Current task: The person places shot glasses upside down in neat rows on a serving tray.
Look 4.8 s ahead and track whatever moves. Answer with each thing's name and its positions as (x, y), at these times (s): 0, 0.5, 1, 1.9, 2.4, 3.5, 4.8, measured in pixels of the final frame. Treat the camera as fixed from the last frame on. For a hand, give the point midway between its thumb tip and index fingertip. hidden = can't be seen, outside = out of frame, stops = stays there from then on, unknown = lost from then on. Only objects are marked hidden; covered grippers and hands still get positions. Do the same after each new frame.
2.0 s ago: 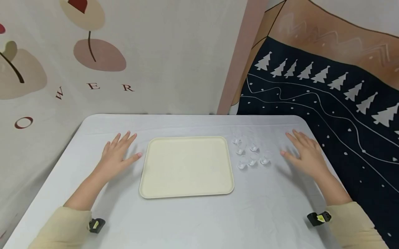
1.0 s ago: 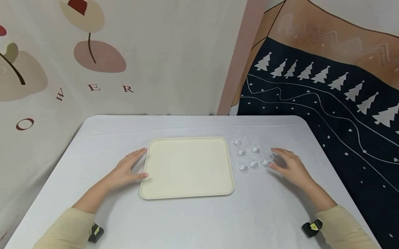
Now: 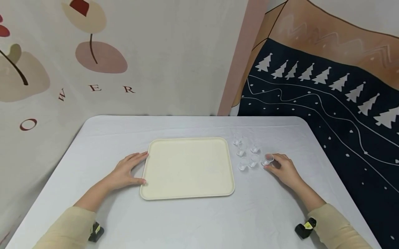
clear shot glass: (267, 160) (268, 161) (270, 159) (258, 153) (244, 152) (208, 159) (177, 160)
right hand: (261, 162) (261, 163) (263, 161) (253, 155) (240, 153) (207, 160) (168, 158)

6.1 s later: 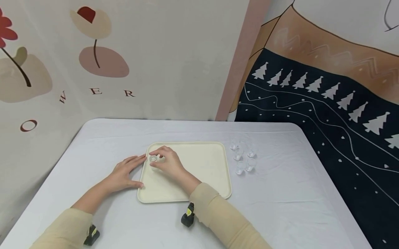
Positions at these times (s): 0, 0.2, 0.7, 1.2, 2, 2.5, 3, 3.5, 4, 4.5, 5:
right hand: (144, 159) (144, 160) (145, 159) (154, 160) (179, 155) (203, 156) (228, 159) (242, 161) (247, 162) (247, 164) (246, 167)

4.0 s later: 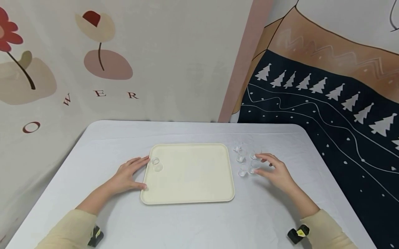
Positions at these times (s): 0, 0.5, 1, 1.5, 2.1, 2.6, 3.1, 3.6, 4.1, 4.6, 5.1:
clear shot glass: (254, 168) (254, 168) (254, 168) (254, 168) (257, 167) (260, 168) (256, 165) (247, 162) (237, 161) (225, 161) (210, 163)
right hand: (250, 163) (250, 165) (249, 168) (248, 170) (250, 170) (253, 168) (249, 167) (240, 166) (232, 163) (224, 162) (209, 161)

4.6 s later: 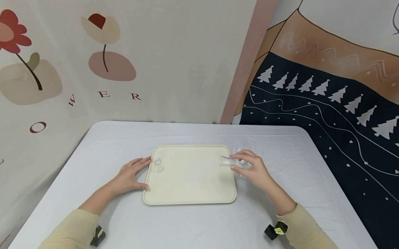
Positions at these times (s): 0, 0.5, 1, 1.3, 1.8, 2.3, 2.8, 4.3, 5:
clear shot glass: (227, 162) (212, 164) (201, 165) (194, 164) (185, 163) (177, 164) (173, 165) stops
right hand: (226, 163) (211, 162) (194, 160) (186, 160) (176, 159) (167, 161) (163, 162) (170, 161) (188, 162)

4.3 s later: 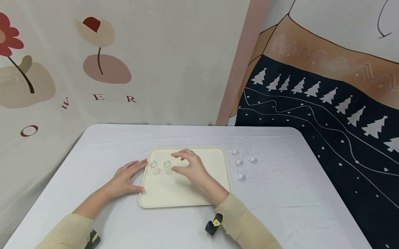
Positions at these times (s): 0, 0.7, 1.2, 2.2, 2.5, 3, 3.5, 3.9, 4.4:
right hand: (166, 162) (184, 163) (204, 165) (237, 166) (239, 168) (238, 172) (236, 175) stops

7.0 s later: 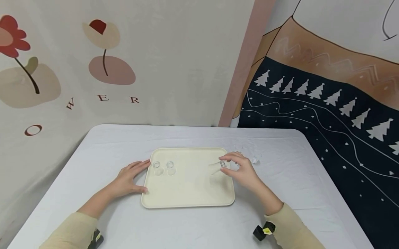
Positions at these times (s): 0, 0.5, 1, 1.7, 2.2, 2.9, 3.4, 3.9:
clear shot glass: (216, 167) (204, 165) (194, 165) (185, 166) stops
right hand: (215, 165) (199, 161) (185, 161) (176, 164) (175, 165) (176, 166) (188, 165) (208, 164)

